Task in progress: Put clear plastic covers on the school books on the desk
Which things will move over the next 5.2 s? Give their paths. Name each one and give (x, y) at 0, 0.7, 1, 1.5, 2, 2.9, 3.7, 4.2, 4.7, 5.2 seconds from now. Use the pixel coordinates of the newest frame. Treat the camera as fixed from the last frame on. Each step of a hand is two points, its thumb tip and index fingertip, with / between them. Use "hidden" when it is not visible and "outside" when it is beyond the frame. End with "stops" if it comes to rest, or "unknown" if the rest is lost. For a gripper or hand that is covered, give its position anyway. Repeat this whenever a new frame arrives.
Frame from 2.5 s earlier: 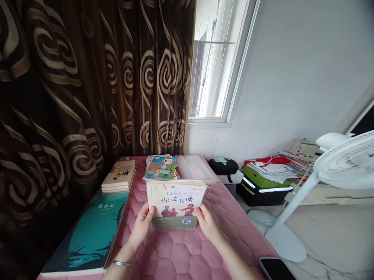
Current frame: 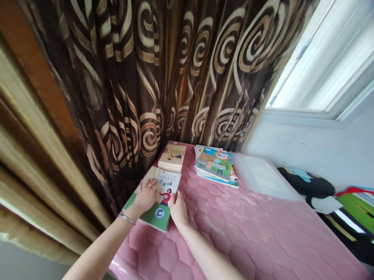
clear plastic book cover: (261, 176) (261, 176) (261, 176) (261, 176) (261, 176) (265, 175) (258, 243) (252, 249) (255, 245) (254, 240)
left hand: (154, 190)/(157, 183) (157, 190)/(152, 180) (158, 188)/(152, 179) (157, 188)/(151, 179) (199, 211)/(201, 202) (206, 207)/(207, 199) (208, 206)/(206, 199) (227, 227)/(230, 220) outside/(290, 275) (223, 242)/(228, 226)
right hand: (173, 193)/(173, 191) (173, 194)/(174, 190) (174, 194)/(174, 189) (173, 194)/(173, 189) (220, 215)/(212, 211) (259, 181)/(253, 174) (247, 271)/(235, 269) (282, 233)/(280, 236) (284, 226)/(265, 226) (277, 233)/(276, 222)

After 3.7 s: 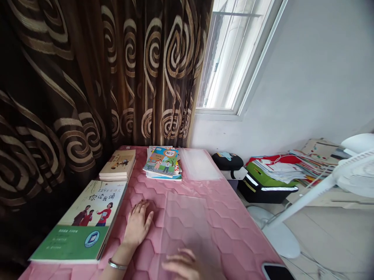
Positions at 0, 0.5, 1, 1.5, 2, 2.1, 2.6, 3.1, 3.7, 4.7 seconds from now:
clear plastic book cover: (188, 232) (188, 238) (189, 234) (186, 230) (173, 229) (173, 229) (174, 225) (175, 221) (158, 221) (158, 221)
left hand: (150, 211)/(150, 204) (164, 228)/(167, 219) (199, 268)/(209, 249) (155, 248)/(160, 229) (123, 241)/(118, 222) (122, 242)/(117, 222) (159, 239)/(168, 224) (178, 241)/(177, 218) stops
right hand: (175, 267)/(167, 270) (207, 213)/(207, 216) (202, 209)/(194, 213) (203, 215)/(204, 205) (209, 205)/(204, 203) (209, 206)/(204, 204) (209, 205)/(205, 202) (204, 210)/(199, 203) (180, 190)/(179, 187) (166, 172)/(168, 174)

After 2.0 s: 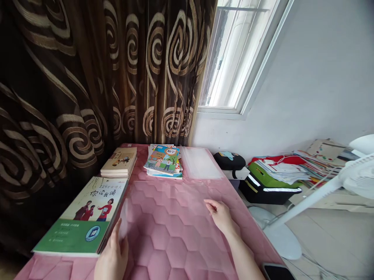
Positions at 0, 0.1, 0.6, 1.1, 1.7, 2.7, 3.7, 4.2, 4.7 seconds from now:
clear plastic book cover: (172, 226) (172, 225) (173, 222) (175, 217) (157, 218) stops
blue illustrated math textbook: (163, 159) (163, 159) (163, 159) (163, 159) (163, 159) (162, 165) (196, 219) stops
left hand: (122, 236)/(118, 217) (122, 237)/(118, 217) (159, 235)/(168, 220) (177, 238)/(177, 216) (177, 237)/(176, 215) (176, 239)/(176, 215) (172, 251)/(175, 221) (174, 257)/(177, 225) (174, 259)/(177, 233)
right hand: (209, 203)/(204, 201) (209, 204)/(204, 202) (209, 204)/(205, 200) (204, 208)/(199, 201) (180, 187)/(180, 185) (167, 170)/(168, 171) (211, 236)/(211, 237) (215, 213)/(215, 219) (215, 215)/(215, 223)

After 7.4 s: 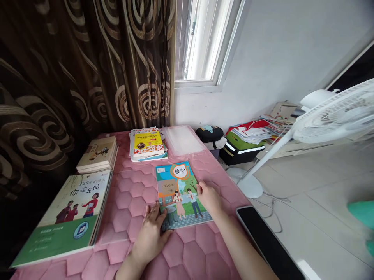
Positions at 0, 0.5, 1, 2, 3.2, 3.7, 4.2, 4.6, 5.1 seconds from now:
clear plastic book cover: (142, 202) (142, 202) (142, 202) (149, 208) (154, 180) stops
blue illustrated math textbook: (181, 193) (181, 194) (181, 194) (185, 204) (166, 209) (167, 208) (168, 207) (158, 209) (158, 210)
left hand: (167, 229)/(168, 211) (167, 230)/(167, 212) (167, 224)/(167, 212) (136, 201)/(139, 196) (134, 152)/(138, 151) (138, 147)/(141, 147) (162, 194)/(163, 186) (143, 257)/(148, 219) (134, 253)/(143, 224)

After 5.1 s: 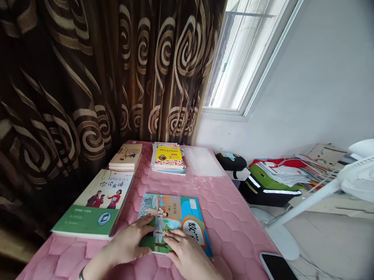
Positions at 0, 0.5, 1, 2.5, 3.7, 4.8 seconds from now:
clear plastic book cover: (172, 188) (172, 188) (172, 188) (173, 179) (170, 184) (172, 181)
blue illustrated math textbook: (174, 221) (170, 219) (169, 223) (177, 214) (165, 224) (172, 222)
left hand: (146, 255)/(158, 230) (148, 209)/(148, 205) (151, 208)/(146, 204) (156, 167)/(154, 168) (154, 189)/(152, 180) (154, 186)/(151, 182)
right hand: (169, 251)/(159, 240) (175, 217)/(174, 221) (175, 207)/(173, 214) (158, 205)/(158, 191) (158, 208)/(155, 197) (196, 192)/(201, 185)

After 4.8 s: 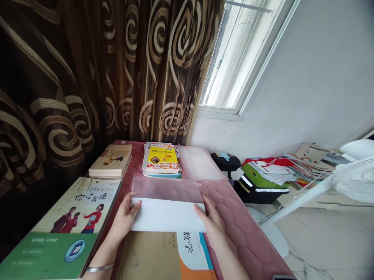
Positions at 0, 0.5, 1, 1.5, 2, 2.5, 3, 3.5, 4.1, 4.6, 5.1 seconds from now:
right hand: (195, 205)/(200, 194) (197, 203)/(198, 201) (199, 203)/(199, 204) (203, 203)/(206, 207) (203, 203)/(203, 208) (204, 204)/(203, 210) (205, 206)/(204, 211) (204, 204)/(202, 209) stops

